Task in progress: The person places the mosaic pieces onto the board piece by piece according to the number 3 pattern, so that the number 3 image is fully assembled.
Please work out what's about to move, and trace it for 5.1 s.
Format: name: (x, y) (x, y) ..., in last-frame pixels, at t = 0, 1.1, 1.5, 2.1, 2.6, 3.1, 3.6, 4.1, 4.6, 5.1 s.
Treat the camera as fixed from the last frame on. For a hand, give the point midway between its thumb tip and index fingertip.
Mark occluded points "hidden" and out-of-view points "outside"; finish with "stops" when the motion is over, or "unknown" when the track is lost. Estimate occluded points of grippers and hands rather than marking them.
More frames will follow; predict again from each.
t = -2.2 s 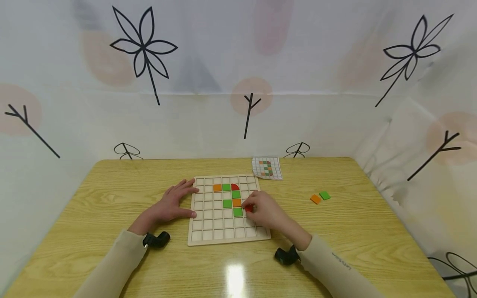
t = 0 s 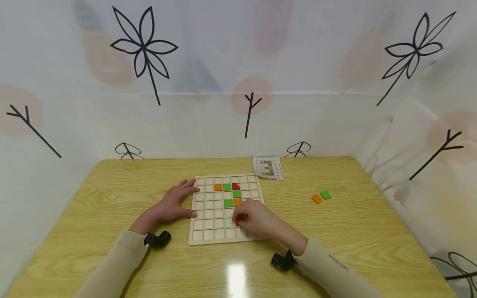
right hand: (243, 225) (258, 208) (278, 205) (320, 194) (335, 194) stops

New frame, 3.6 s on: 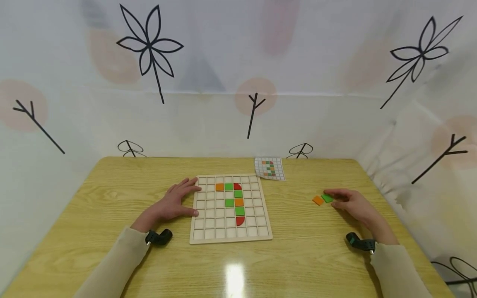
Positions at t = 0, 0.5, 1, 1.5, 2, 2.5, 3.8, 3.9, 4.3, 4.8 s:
green square mosaic tile: (327, 198) (328, 199) (329, 199) (329, 199) (329, 198) (328, 199) (293, 209) (290, 211) (275, 212) (257, 216)
right hand: (335, 197) (336, 199) (335, 199) (335, 199) (334, 200) (334, 200) (300, 211) (296, 212) (281, 215) (263, 218)

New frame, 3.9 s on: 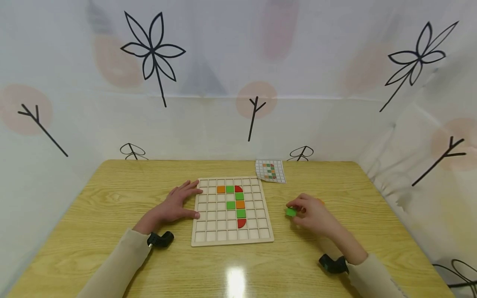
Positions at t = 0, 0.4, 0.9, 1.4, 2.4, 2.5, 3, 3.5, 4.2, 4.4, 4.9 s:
green square mosaic tile: (291, 213) (276, 214) (258, 218) (248, 223) (233, 224) stops
right hand: (297, 214) (282, 216) (265, 220) (255, 226) (239, 227) (239, 227) (239, 227) (239, 228) (238, 227) (238, 227) (239, 222)

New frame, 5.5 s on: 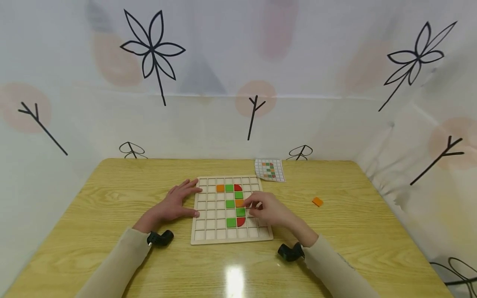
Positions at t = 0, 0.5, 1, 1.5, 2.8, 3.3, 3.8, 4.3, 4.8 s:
right hand: (252, 210) (274, 201) (303, 193) (317, 195) (322, 200) stops

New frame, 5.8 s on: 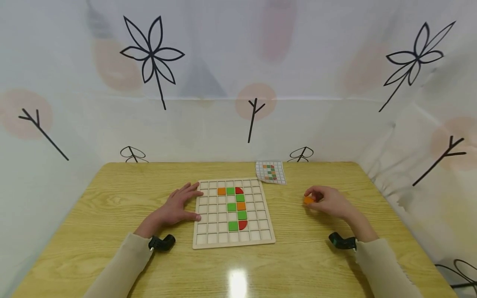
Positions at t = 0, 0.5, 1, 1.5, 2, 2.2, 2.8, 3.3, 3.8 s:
orange square mosaic tile: (309, 200) (291, 205) (265, 213) (241, 219) (225, 225) (225, 225) (224, 226) (224, 226) hidden
right hand: (313, 203) (295, 209) (269, 216) (245, 223) (229, 228) stops

